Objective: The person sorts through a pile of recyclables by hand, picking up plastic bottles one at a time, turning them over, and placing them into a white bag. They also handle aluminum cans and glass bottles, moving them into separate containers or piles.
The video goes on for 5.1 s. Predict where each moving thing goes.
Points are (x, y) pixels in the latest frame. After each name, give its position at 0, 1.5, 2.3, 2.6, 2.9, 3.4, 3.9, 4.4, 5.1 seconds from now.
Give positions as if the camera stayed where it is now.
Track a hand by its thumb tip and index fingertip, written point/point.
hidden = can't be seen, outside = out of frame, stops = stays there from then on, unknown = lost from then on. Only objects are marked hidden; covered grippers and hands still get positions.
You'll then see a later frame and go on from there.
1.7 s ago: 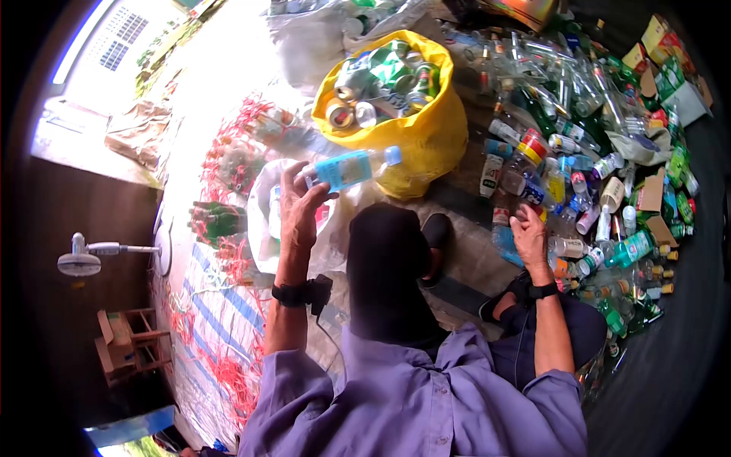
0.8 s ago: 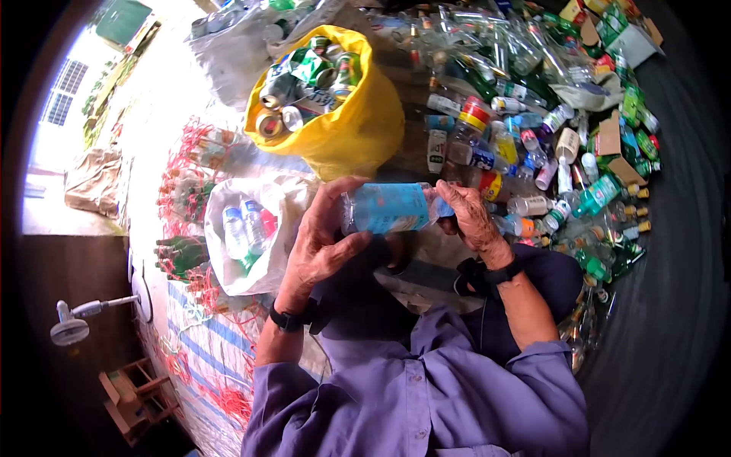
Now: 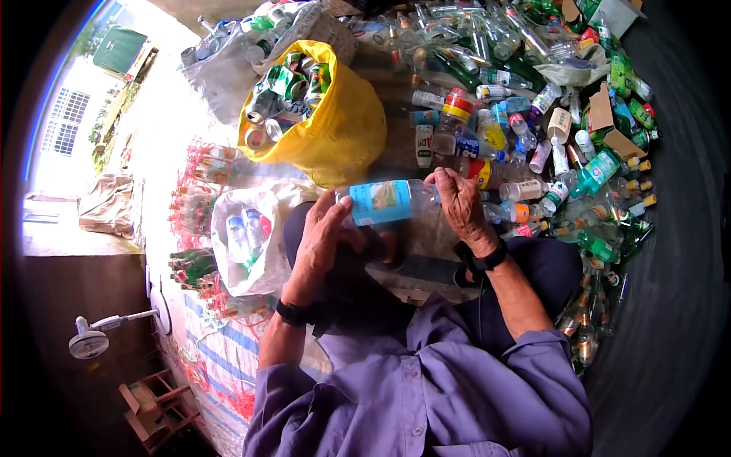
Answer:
clear bottle with wide light-blue label: (386, 202) (394, 213) (399, 214) (399, 210) (401, 212) (397, 205) (402, 204) (400, 208) (406, 213)
left hand: (344, 197)/(352, 192) (372, 245)/(350, 188) (374, 243)/(355, 190) (368, 228)/(356, 214) (363, 216)/(351, 238) (369, 225)/(350, 191) (380, 225)/(375, 182) (383, 225)/(369, 186) (379, 235)/(381, 194)
right hand: (438, 169)/(431, 181) (435, 179)/(438, 200) (438, 172)/(433, 191) (445, 165)/(441, 186) (449, 163)/(437, 184) (443, 174)/(441, 192) (436, 181)/(436, 198) (444, 175)/(429, 195) (443, 176)/(436, 196)

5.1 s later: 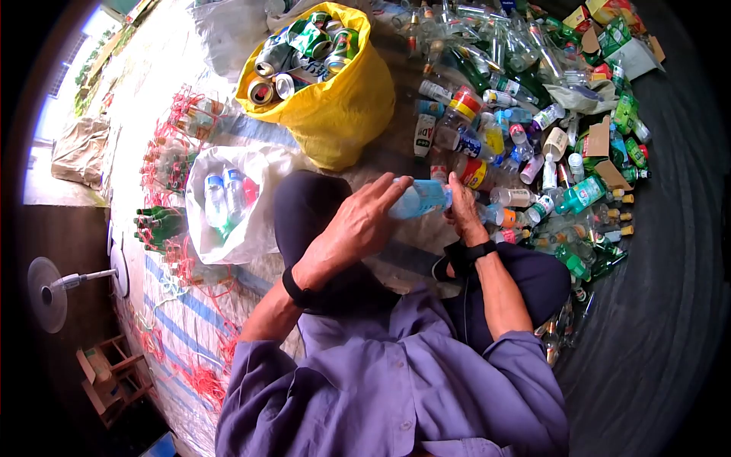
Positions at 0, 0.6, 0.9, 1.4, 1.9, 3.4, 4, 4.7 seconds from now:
clear bottle with wide light-blue label: (418, 199) (420, 200) (419, 199) (421, 203) (375, 188) (229, 186) hidden hidden
left hand: (395, 217)/(408, 175) (401, 226)/(405, 179) (407, 223)/(406, 175) (404, 233)/(410, 188) (351, 223)/(356, 178) (235, 202)/(223, 184) (242, 175)/(230, 165) (249, 169)/(256, 167)
right hand: (456, 169)/(442, 187) (466, 167)/(448, 185) (463, 167)/(447, 183) (461, 167)/(449, 184) (450, 165)/(432, 189) (234, 170)/(246, 162) (247, 188)/(257, 189) (266, 158)/(280, 166)

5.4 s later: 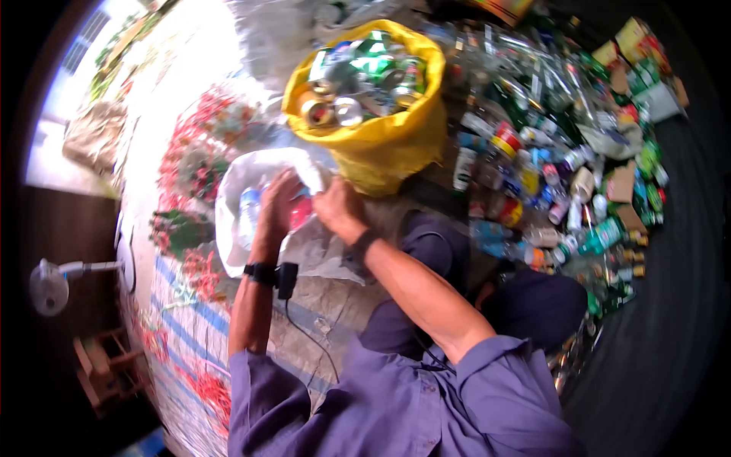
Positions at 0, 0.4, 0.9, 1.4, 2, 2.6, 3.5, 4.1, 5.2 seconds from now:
large clear bottle with red and yellow label: (508, 211) (508, 211) (508, 211) (508, 211) (508, 211) (502, 215) (501, 202) (485, 172) (201, 230)
left hand: (283, 173)/(294, 167) (274, 179)/(280, 170) (529, 220)/(533, 202) (531, 176)/(529, 179) (535, 181)/(529, 189) (534, 186)/(527, 194) (534, 186)/(530, 191) (375, 187)/(374, 174) (232, 236)/(179, 222)
right hand: (319, 189)/(328, 187) (365, 145)/(362, 155) (487, 236)/(491, 235) (506, 220)/(513, 213) (526, 219)/(537, 212) (523, 226)/(527, 215) (523, 226)/(531, 196) (499, 212)/(515, 175) (312, 183)/(325, 160)

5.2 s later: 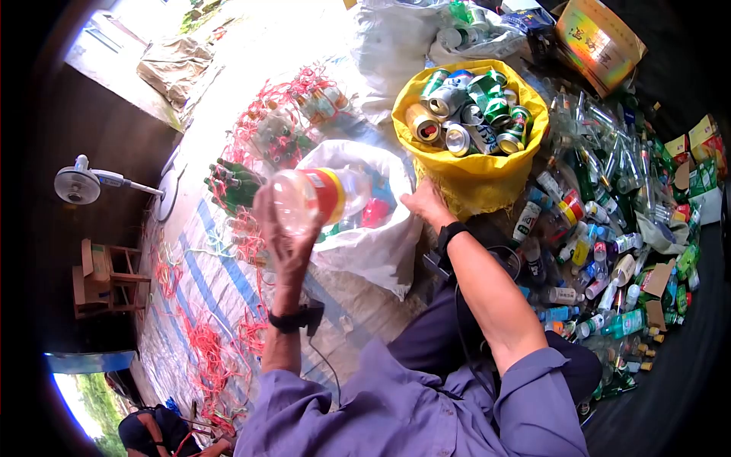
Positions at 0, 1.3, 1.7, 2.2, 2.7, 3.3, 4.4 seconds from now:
white woven bag: (356, 217) (352, 217) (352, 214) (355, 211) (360, 212) (356, 215) (346, 230)
large clear bottle with red and yellow label: (316, 197) (371, 204) (372, 195) (390, 209) stops
left hand: (321, 212)/(271, 179) (376, 227)/(365, 192) (383, 209)/(377, 183) (392, 216)/(385, 200) (385, 258)/(380, 240) (365, 276)/(359, 270) (276, 238)/(276, 222)
right hand: (401, 191)/(417, 174) (389, 196)/(396, 197) (392, 201)/(397, 193) (421, 182)/(428, 192) (429, 188)/(429, 195) (418, 203)/(423, 200) (417, 216)/(419, 215)

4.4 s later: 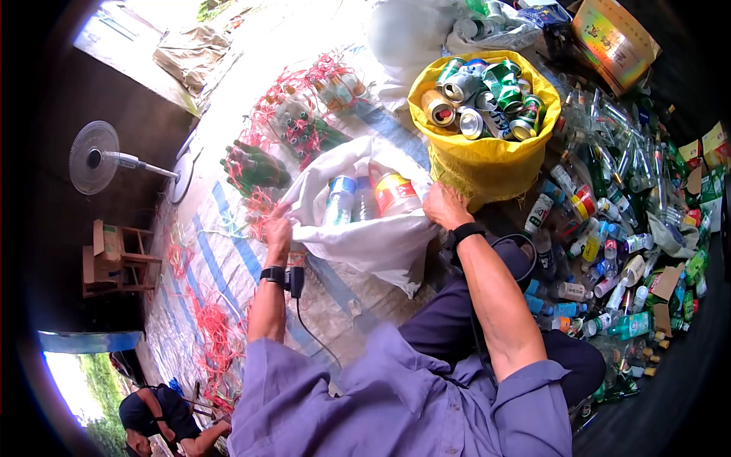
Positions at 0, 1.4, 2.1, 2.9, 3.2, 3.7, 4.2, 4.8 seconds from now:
white woven bag: (360, 211) (365, 204) (371, 201) (365, 186) stops
small bottle with blue label and blue cap: (564, 310) (564, 310) (564, 310) (564, 310) (568, 299) (571, 287) (594, 273) (654, 282)
left hand: (290, 215)/(290, 200) (295, 205)/(293, 202) (361, 162)/(358, 153) (567, 200)/(573, 193) (613, 258)/(612, 259) (603, 250)/(601, 255) (601, 259)/(597, 261) (574, 275)/(584, 236)
right hand: (430, 196)/(432, 196) (436, 179)/(441, 179) (462, 158)/(460, 152) (541, 289)/(540, 291) (532, 299)/(530, 305) (531, 291)/(523, 299) (534, 275)/(534, 277) (557, 274)/(574, 262)

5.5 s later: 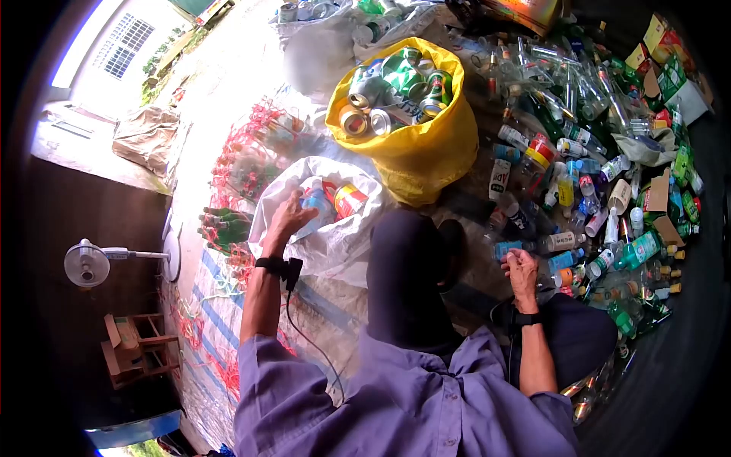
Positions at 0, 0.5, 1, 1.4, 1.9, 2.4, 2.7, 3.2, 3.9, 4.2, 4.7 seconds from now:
small bottle with blue label and blue cap: (313, 210) (311, 206) (310, 202) (322, 195) stops
bottle with pink label and yellow cap: (568, 289) (568, 289) (568, 289) (568, 289) (568, 289) (566, 293) (562, 288) (524, 211) (298, 221) (254, 211) (267, 224)
left hand: (313, 207)/(300, 191) (290, 213)/(306, 188) (311, 201)/(299, 182) (317, 191)/(314, 183) (325, 210)/(319, 178) (333, 201)/(330, 187) (341, 193)/(336, 181) (421, 192)/(432, 151) (284, 233)/(270, 209) (256, 224)/(244, 209) (270, 232)/(264, 221)
right hand: (510, 251)/(507, 249) (489, 262)/(488, 262) (486, 269)/(487, 270) (485, 271)/(487, 272) (516, 273)/(515, 279) (548, 288)/(554, 302) (541, 289)/(543, 295) (526, 236)/(543, 218) (373, 212)/(360, 176) (416, 214)/(420, 184) (477, 230)/(479, 221)

